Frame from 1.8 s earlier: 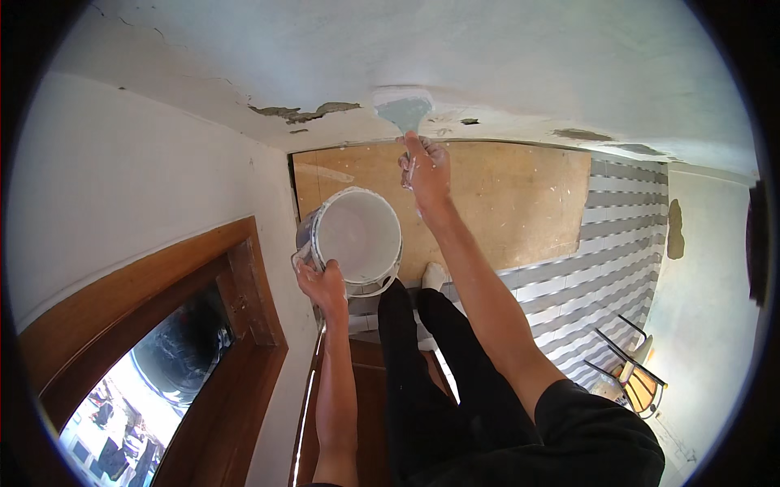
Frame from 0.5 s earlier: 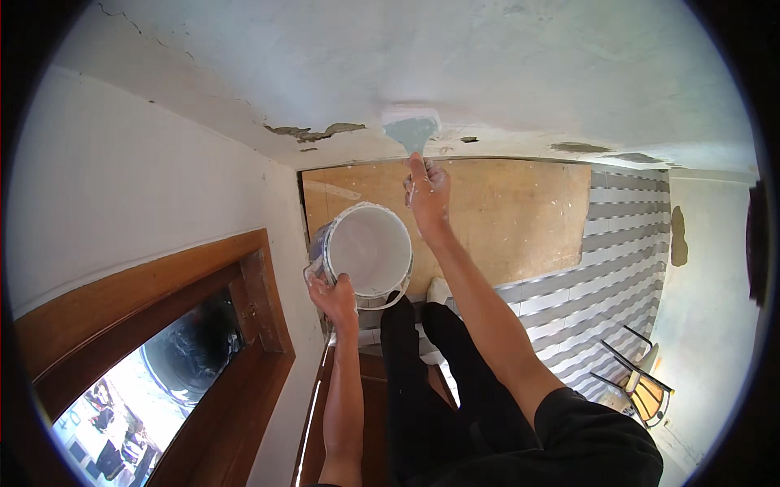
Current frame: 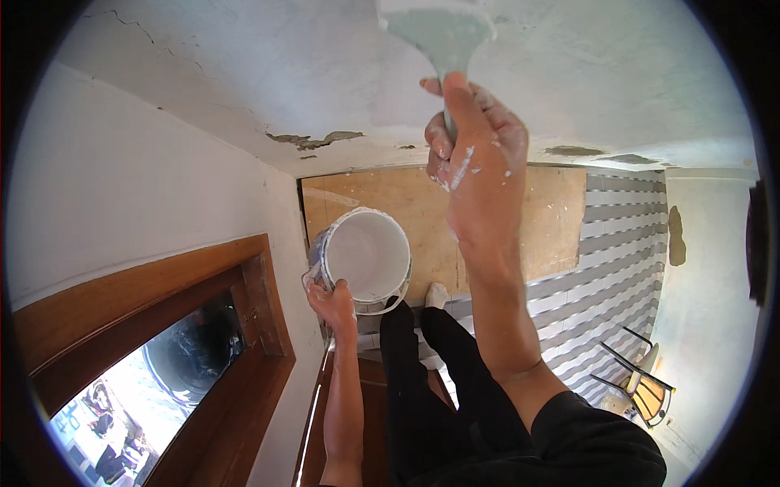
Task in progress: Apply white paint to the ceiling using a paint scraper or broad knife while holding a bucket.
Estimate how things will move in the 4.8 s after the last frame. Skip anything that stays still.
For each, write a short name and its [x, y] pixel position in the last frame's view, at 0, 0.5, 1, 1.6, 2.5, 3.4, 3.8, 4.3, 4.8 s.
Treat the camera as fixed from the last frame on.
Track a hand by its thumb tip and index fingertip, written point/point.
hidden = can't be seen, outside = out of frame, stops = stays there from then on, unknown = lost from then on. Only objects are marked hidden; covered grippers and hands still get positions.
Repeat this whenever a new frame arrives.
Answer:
white paint bucket with blue label: [363, 257] [363, 260] [360, 262] [364, 268] [349, 260] [375, 277] [364, 374] [353, 395] [371, 394]
wide pale green paintbrush: [441, 39] [483, 13] [428, 114] outside [460, 74] [655, 183] [557, 45] [504, 92] [569, 24]
left hand: [339, 283]/[325, 271] [338, 283]/[322, 271] [334, 285]/[318, 272] [325, 295]/[304, 274] [300, 294]/[274, 268] [291, 330]/[256, 298] [295, 431]/[251, 389] [289, 470]/[236, 426] [307, 472]/[241, 411]
right hand: [453, 74]/[424, 88] [484, 54]/[453, 83] [432, 137]/[416, 151] [612, 11]/[553, 28] [466, 94]/[445, 120] [666, 246]/[630, 294] [574, 98]/[544, 137] [510, 115]/[489, 149] [578, 51]/[549, 78]

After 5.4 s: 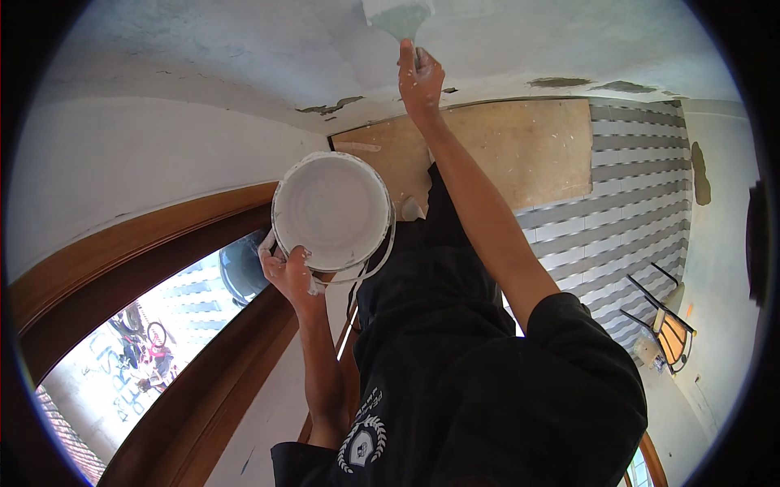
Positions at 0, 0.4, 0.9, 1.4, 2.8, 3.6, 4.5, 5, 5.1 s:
white paint bucket with blue label: [331, 213] [333, 211] [340, 205] [330, 200] [361, 107] [336, 167] [326, 171] stops
wide pale green paintbrush: [400, 19] [402, 61] [394, 8] [345, 198] [401, 23] [399, 18] [399, 55] outside outside
left hand: [302, 249]/[282, 227] [302, 245]/[280, 224] [307, 238]/[286, 218] [307, 224]/[295, 213] [331, 132]/[311, 120] [309, 191]/[292, 179] [299, 198]/[282, 186] stops
right hand: [404, 44]/[404, 68] [408, 75]/[411, 97] [406, 28]/[400, 50] [363, 202]/[381, 194] [420, 56]/[415, 69] [409, 42]/[401, 56] [406, 72]/[404, 86] outside outside

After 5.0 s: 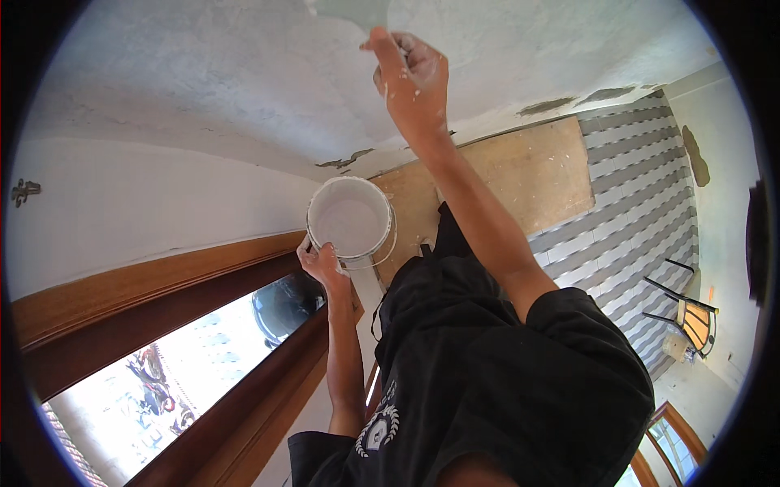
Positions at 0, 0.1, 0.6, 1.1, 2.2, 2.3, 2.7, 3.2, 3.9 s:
white paint bucket with blue label: [350, 219] [349, 221] [349, 223] [351, 219] [391, 250] [391, 252] [381, 255] [367, 242] [349, 221]
wide pale green paintbrush: [361, 11] [359, 8] [393, 119] [345, 49] [402, 243] [401, 246] [395, 243] [375, 241] [358, 220]
left hand: [328, 245]/[312, 235] [328, 246]/[312, 236] [327, 246]/[311, 237] [328, 244]/[312, 234] [376, 265]/[358, 256] [376, 267]/[361, 259] [370, 268]/[354, 260] [348, 263]/[336, 256] [333, 254]/[317, 246]
right hand: [379, 41]/[369, 67] [377, 39]/[369, 62] [395, 132]/[396, 142] [352, 72]/[348, 90] [408, 250]/[419, 239] [408, 251]/[416, 236] [403, 252]/[410, 234] [401, 249]/[415, 247] [396, 227]/[392, 215]

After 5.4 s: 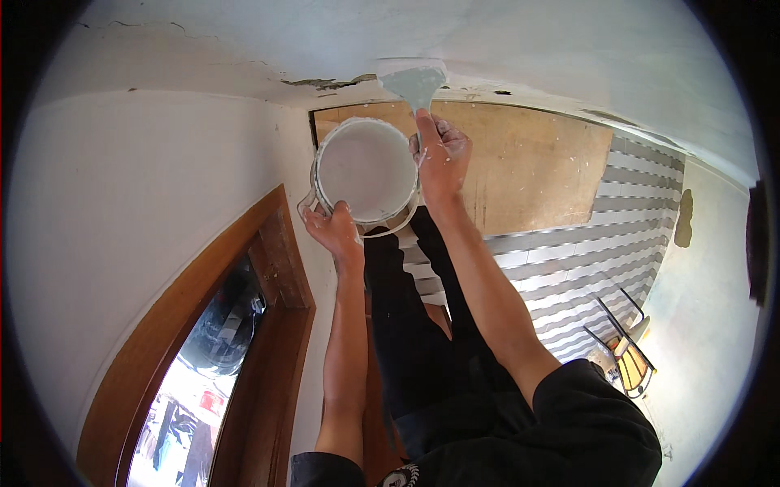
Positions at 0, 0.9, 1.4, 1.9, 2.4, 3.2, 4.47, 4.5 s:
white paint bucket with blue label: [364, 172] [360, 217] [362, 216] [363, 226] [364, 226] [371, 237] stops
wide pale green paintbrush: [414, 85] [417, 97] [463, 88] [420, 82] [516, 93] [510, 63] [640, 230] [623, 195]
left hand: [346, 202]/[316, 193] [340, 248]/[318, 236] [342, 250]/[319, 236] [343, 255]/[323, 244] [343, 258]/[320, 245] [345, 268]/[322, 247] stops
right hand: [424, 113]/[416, 128] [425, 116]/[420, 123] [478, 118]/[457, 114] [426, 99]/[420, 103] [527, 155]/[501, 128] [518, 119]/[484, 93] [557, 169]/[559, 199] [548, 148]/[554, 170]

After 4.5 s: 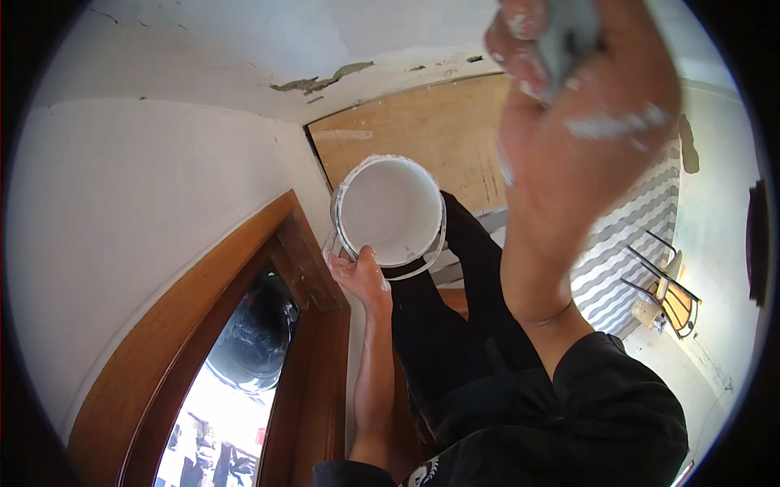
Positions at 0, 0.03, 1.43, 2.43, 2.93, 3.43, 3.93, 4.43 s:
white paint bucket with blue label: [389, 212] [389, 211] [388, 216] [393, 219] [388, 218] [392, 227] [365, 218] [394, 238]
wide pale green paintbrush: [564, 30] [539, 19] hidden outside [398, 67] outside hidden [501, 68]
left hand: [366, 250]/[342, 231] [367, 249]/[342, 231] [370, 255]/[339, 236] [376, 258]/[345, 238] [370, 256]/[343, 237] [357, 269]/[326, 249] [327, 270]/[289, 251] [336, 293]/[292, 272]
right hand: [478, 21]/[485, 32] [468, 15]/[475, 20] outside outside [408, 86]/[401, 101] outside/[468, 33] unknown

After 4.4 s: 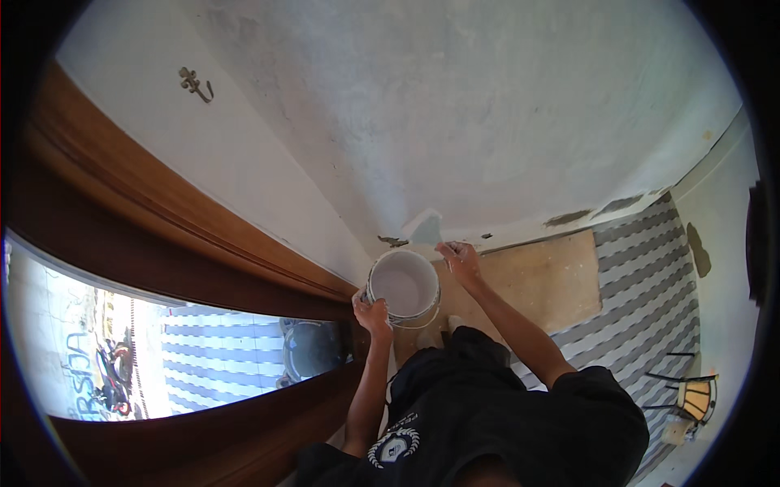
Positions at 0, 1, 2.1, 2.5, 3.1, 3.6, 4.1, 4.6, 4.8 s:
white paint bucket with blue label: [403, 286] [404, 278] [407, 264] [402, 260] [391, 259] [387, 260] [386, 265] stops
wide pale green paintbrush: [427, 230] [410, 277] [413, 255] [404, 234] [402, 249] [406, 251] [395, 249] [399, 246] [396, 228]
left hand: [379, 300]/[367, 289] [377, 290]/[366, 276] [386, 280]/[371, 277] [377, 278]/[362, 275] [375, 277]/[358, 275] [370, 279]/[355, 279] [366, 286]/[355, 282] stops
right hand: [442, 243]/[440, 252] [426, 277]/[431, 267] [413, 260]/[416, 250] [420, 221]/[413, 218] [421, 246]/[411, 238] [421, 241]/[415, 237] [427, 239]/[414, 239] [428, 247]/[418, 242] [422, 239]/[414, 231]

